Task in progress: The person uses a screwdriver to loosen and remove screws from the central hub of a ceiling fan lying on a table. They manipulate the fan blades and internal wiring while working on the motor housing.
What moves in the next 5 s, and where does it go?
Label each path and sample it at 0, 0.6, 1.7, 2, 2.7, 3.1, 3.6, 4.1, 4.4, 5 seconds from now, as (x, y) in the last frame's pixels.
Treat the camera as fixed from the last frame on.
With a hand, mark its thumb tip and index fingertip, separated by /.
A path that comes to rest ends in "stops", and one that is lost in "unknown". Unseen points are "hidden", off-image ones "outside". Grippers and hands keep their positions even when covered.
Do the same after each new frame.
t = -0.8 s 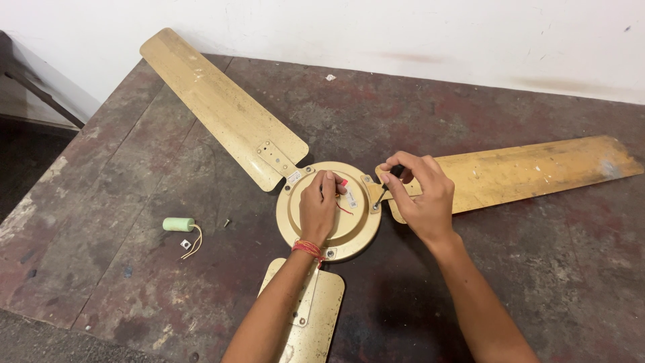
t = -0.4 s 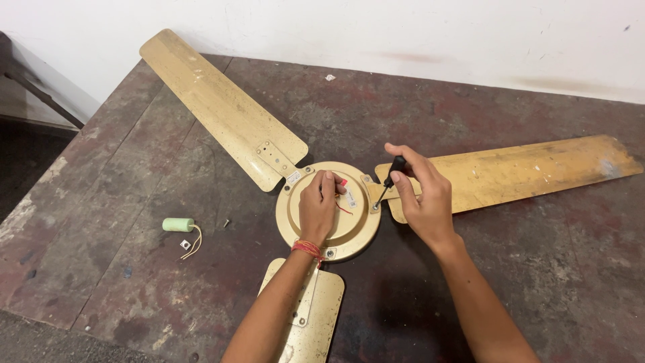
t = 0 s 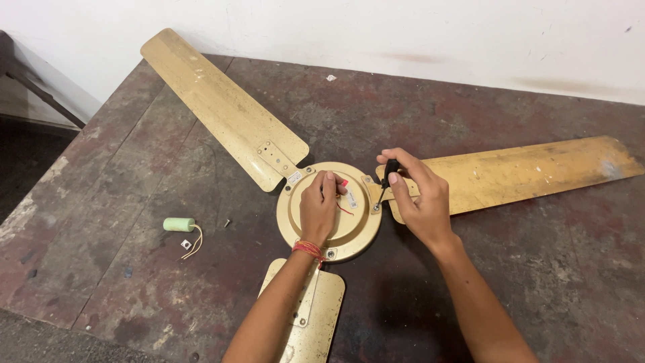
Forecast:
right hand: (392, 173)/(386, 152) (392, 168)/(391, 152) (401, 173)/(400, 149) (395, 182)/(394, 166) (399, 175)/(394, 156) (396, 171)/(405, 146) (393, 176)/(399, 159) (403, 174)/(407, 151) (398, 175)/(395, 154) (403, 174)/(405, 152)

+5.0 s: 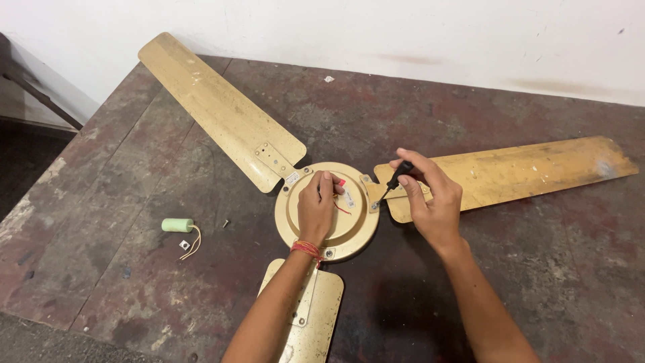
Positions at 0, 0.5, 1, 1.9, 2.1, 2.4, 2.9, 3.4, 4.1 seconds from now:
left hand: (327, 171)/(339, 185) (333, 176)/(332, 169) (370, 208)/(384, 172) (382, 199)/(381, 194) (383, 200)/(380, 194) (382, 199)/(387, 190) stops
right hand: (399, 174)/(401, 152) (404, 179)/(408, 162) (419, 172)/(421, 154) (390, 178)/(386, 158) (391, 178)/(395, 160) (398, 174)/(394, 161) (392, 175)/(405, 159) (401, 176)/(405, 155) (397, 176)/(399, 159)

